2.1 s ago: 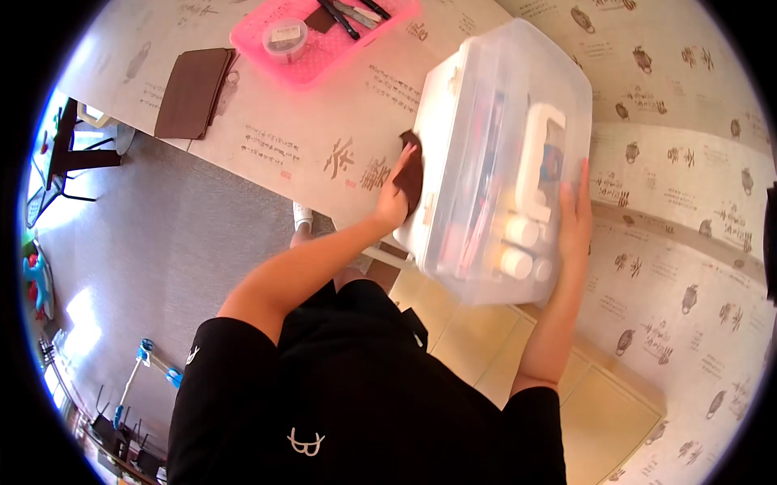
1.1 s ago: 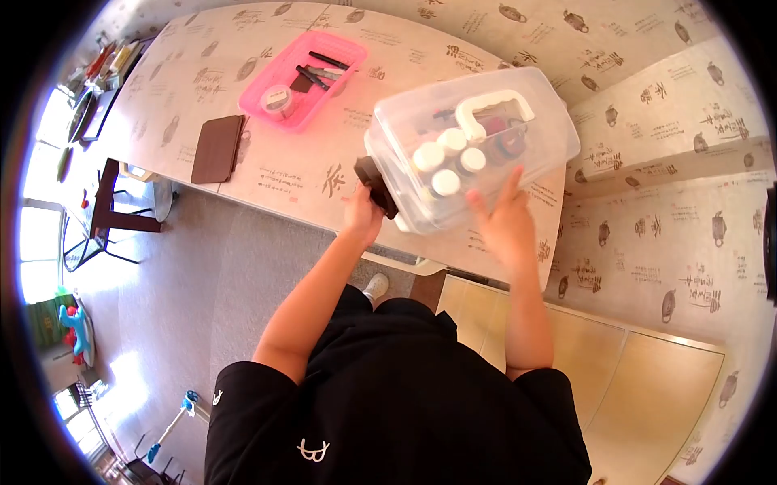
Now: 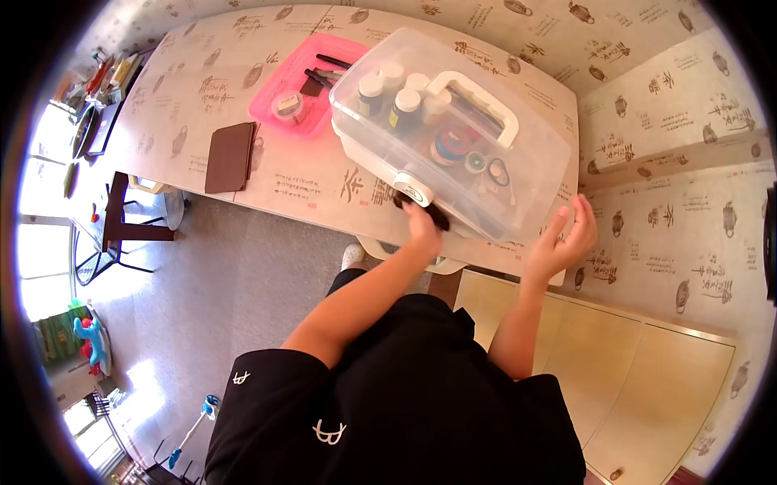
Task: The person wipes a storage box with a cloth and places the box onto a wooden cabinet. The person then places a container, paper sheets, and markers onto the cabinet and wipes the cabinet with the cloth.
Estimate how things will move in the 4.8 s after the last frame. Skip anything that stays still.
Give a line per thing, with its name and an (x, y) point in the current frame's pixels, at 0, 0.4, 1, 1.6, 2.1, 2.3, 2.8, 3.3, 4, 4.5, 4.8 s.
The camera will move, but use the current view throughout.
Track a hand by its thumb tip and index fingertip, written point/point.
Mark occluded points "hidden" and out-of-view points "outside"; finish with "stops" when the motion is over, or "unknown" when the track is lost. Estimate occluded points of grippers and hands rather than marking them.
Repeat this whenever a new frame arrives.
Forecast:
white storage box with clear lid: (449, 136) (451, 141) (453, 134) (451, 143) (518, 133) (610, 157) hidden hidden hidden hidden hidden
dark brown cloth: (425, 211) (477, 231) (332, 163) (332, 175) stops
left hand: (406, 196)/(421, 191) (467, 211)/(482, 203) (326, 155)/(321, 153) (334, 114)/(347, 110) (348, 75)/(382, 71) (371, 69)/(430, 49) unknown
right hand: (560, 209)/(571, 198) (558, 226)/(561, 202) (559, 225)/(546, 201) (526, 225)/(517, 209) (596, 256)/(590, 227) (656, 356)/(661, 288) unknown

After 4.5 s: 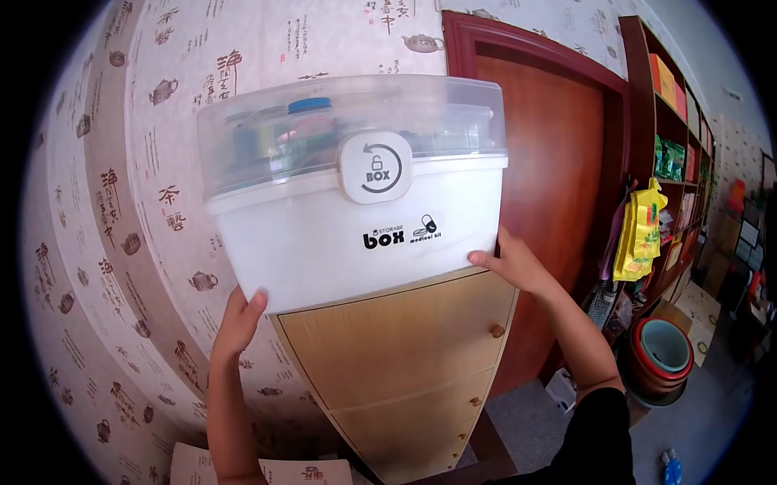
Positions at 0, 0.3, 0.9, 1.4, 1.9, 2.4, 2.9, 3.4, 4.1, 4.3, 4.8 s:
white storage box with clear lid: (362, 188) (367, 179) (368, 175) stops
left hand: (263, 289)/(267, 272) (279, 257)/(284, 255) (285, 246)/(292, 246) (247, 309)/(256, 292) outside unknown
right hand: (469, 255)/(480, 226) (455, 240)/(468, 221) (449, 232)/(476, 226) (452, 233)/(476, 239) outside unknown

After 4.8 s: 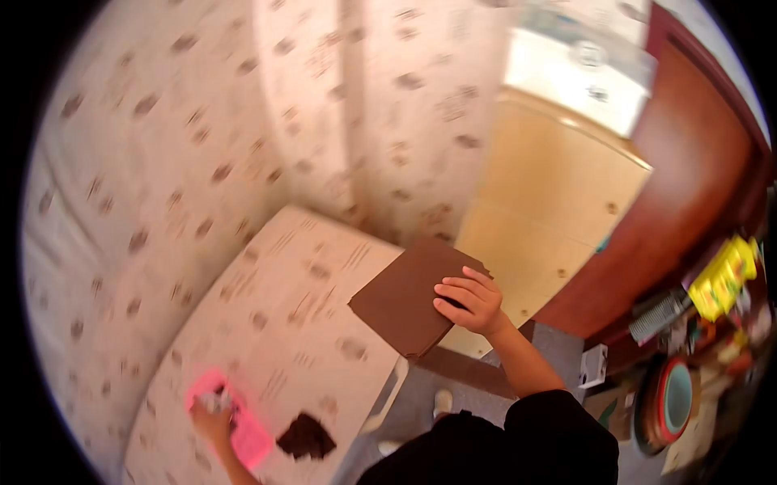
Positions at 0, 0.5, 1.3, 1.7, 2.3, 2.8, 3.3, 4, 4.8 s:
stack of brown paper sheets: (416, 297) (627, 206) (666, 74) (612, 19) (566, 3) (581, 10) stops
small round clear container: (216, 403) (461, 220) (588, 105) (567, 94) (562, 92) (563, 60) (646, 27) (628, 27) hidden
left hand: (228, 411)/(194, 397) (481, 249)/(460, 177) (600, 124)/(583, 86) (578, 109)/(564, 75) (570, 107)/(561, 71) (573, 65)/(552, 40) (581, 101)/(584, 100) (585, 122)/(585, 120) (495, 227)/(495, 212)
right hand: (442, 306)/(435, 309) (650, 225)/(649, 223) (690, 106)/(688, 91) (639, 37)/(630, 21) (584, 12)/(576, 2) (576, 67)/(568, 41) (634, 28)/(656, 21) (624, 30)/(639, 38) (534, 187)/(536, 160)

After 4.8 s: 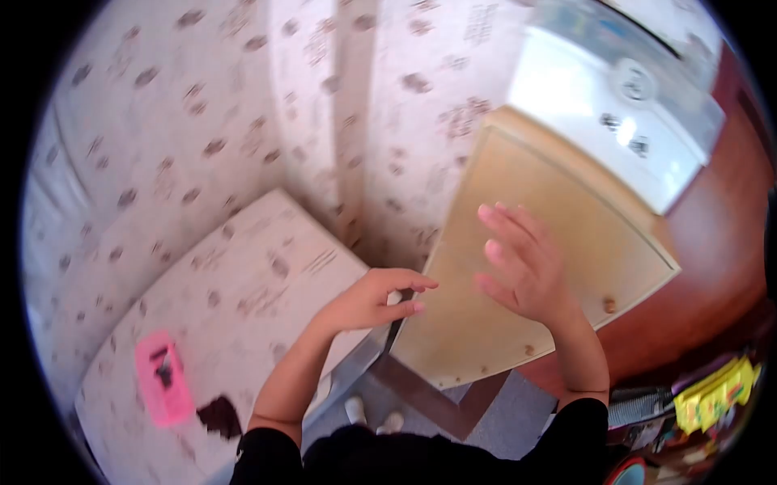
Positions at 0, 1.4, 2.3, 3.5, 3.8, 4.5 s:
dark brown cloth: (220, 416) (244, 366) (261, 356) (261, 356) (263, 351) (435, 298)
pink plastic basket: (164, 378) (116, 376) (262, 350) stops
bunch of markers with brown scrap: (163, 367) (163, 367) (224, 369) (207, 370) (205, 377) (286, 339)
left hand: (420, 304)/(431, 281) (175, 412)/(175, 410) (231, 382)/(217, 372) (213, 371)/(223, 368) (206, 371)/(211, 376) (281, 333)/(290, 334)
right hand: (479, 274)/(481, 241) (249, 379)/(240, 366) (234, 390)/(245, 372) (219, 383)/(217, 371) (234, 370)/(235, 361) (428, 317)/(438, 308)

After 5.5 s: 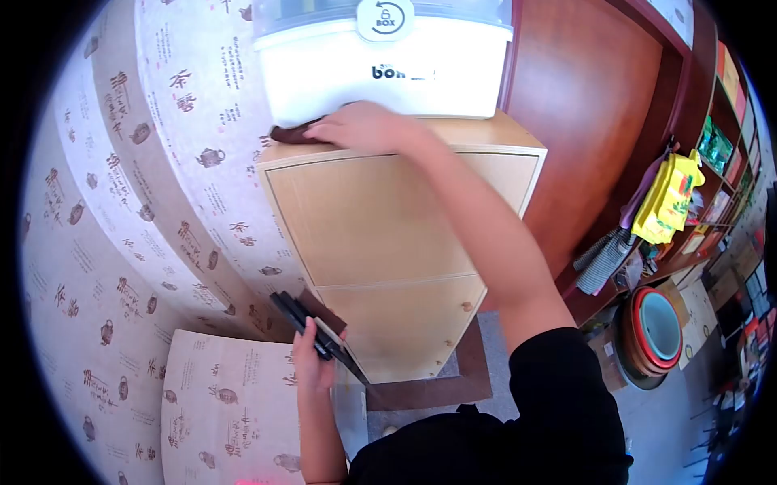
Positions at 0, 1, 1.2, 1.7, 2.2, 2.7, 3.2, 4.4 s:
dark brown cloth: (303, 132) (326, 151) (469, 132) (323, 132) (326, 172) (504, 173) (472, 154) (443, 137)
bunch of markers with brown scrap: (313, 327) (284, 246) (238, 279) (241, 299) (238, 265) (365, 111) (365, 115) (342, 106)
left hand: (305, 320)/(314, 312) (280, 246)/(289, 232) (238, 275)/(246, 261) (236, 295)/(245, 280) (242, 264)/(244, 252) (330, 125)/(345, 99) (349, 131)/(353, 116) (300, 91)/(294, 90)
right hand: (317, 133)/(320, 137) (362, 149)/(346, 142) (477, 122)/(463, 113) (312, 135)/(317, 135) (331, 173)/(305, 168) (514, 175)/(499, 151) (482, 154)/(470, 132) (415, 114)/(416, 110)

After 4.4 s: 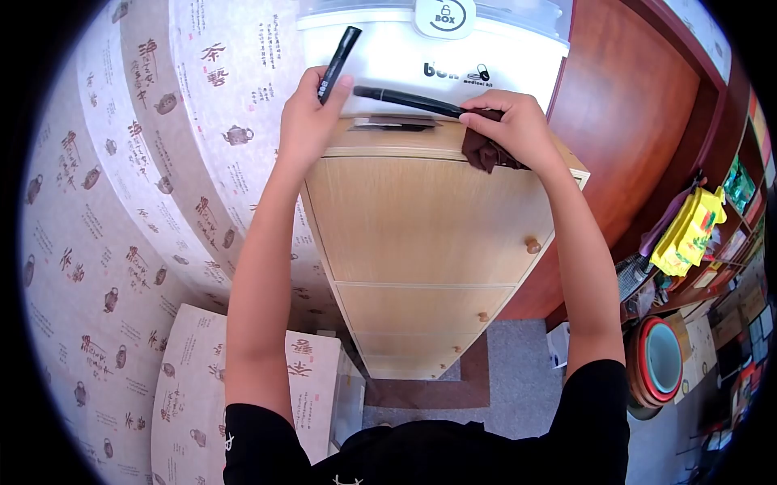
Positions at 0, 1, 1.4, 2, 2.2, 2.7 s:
dark brown cloth: (488, 145) (468, 141) (477, 143) (467, 146) (466, 145) (460, 143)
bunch of markers with brown scrap: (391, 99) (416, 119) stops
left hand: (348, 78)/(340, 76) (389, 118)/(389, 105) (387, 124)/(376, 98) (385, 135)/(379, 95) (384, 137)/(383, 101) (390, 129)/(394, 110)
right hand: (467, 119)/(468, 115) (451, 127)/(455, 117) (484, 111)/(490, 108) (457, 135)/(458, 128) (456, 134)/(456, 128) (453, 127)/(460, 120)

